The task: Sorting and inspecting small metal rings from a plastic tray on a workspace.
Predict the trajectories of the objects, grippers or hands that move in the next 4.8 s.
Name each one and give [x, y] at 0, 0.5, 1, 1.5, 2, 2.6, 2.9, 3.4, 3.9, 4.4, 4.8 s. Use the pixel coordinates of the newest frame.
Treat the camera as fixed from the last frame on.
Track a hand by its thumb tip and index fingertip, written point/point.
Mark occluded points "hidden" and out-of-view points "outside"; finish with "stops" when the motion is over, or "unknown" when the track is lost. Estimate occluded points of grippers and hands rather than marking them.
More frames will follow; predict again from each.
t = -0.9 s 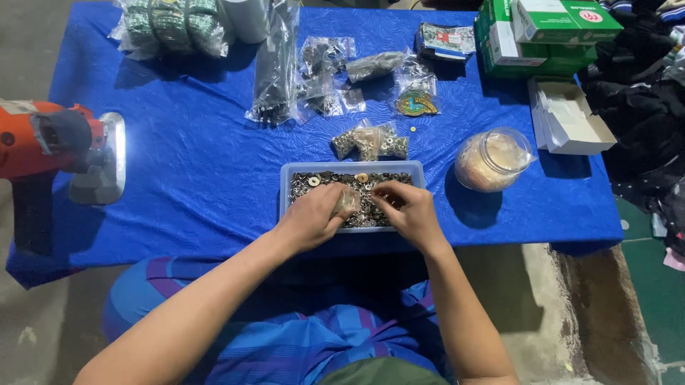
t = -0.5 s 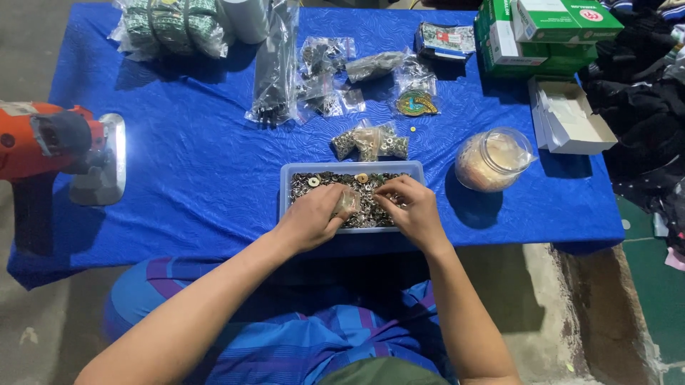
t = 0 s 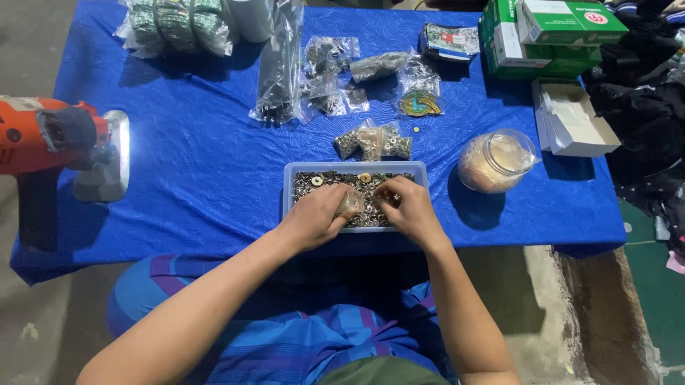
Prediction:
small clear plastic bag of metal rings: [350, 204] [349, 206] [346, 207] [348, 206] [336, 186] [343, 192] stops
left hand: [355, 212]/[351, 194] [351, 212]/[349, 193] [351, 208]/[353, 195] [355, 207]/[349, 198] [338, 196]/[335, 179] [345, 205]/[341, 187] [349, 207]/[344, 190] [351, 204]/[346, 189] [353, 206]/[346, 191] [350, 210]/[346, 185] [357, 200]/[347, 185]
right hand: [380, 202]/[374, 195] [370, 204]/[367, 193] [357, 202]/[356, 194] [358, 203]/[355, 192] [352, 206]/[349, 195] [374, 189]/[374, 184] [368, 189]/[369, 186] [373, 191]/[371, 183] [376, 192]/[373, 181] [361, 195]/[350, 183] [366, 186]/[367, 181]

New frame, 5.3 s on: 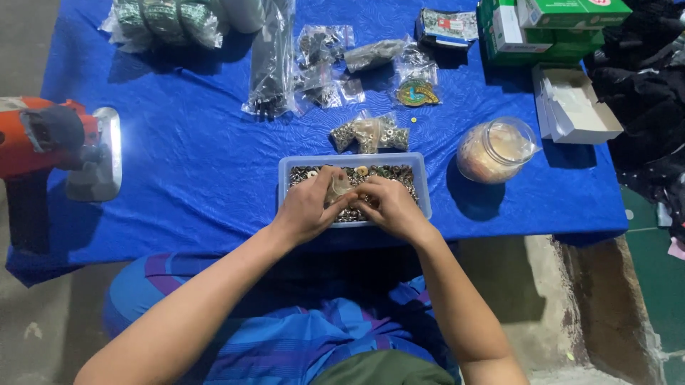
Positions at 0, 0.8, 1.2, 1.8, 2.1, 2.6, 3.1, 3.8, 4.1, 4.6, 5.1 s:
right hand: [357, 203]/[354, 198] [371, 194]/[370, 181] [373, 184]/[371, 177] [378, 188]/[376, 176] [367, 187]/[370, 169] [353, 188]/[351, 178] [370, 193]/[362, 187] [350, 207]/[344, 200] [374, 184]/[370, 172] [359, 187]/[355, 166] [352, 187]/[346, 182]

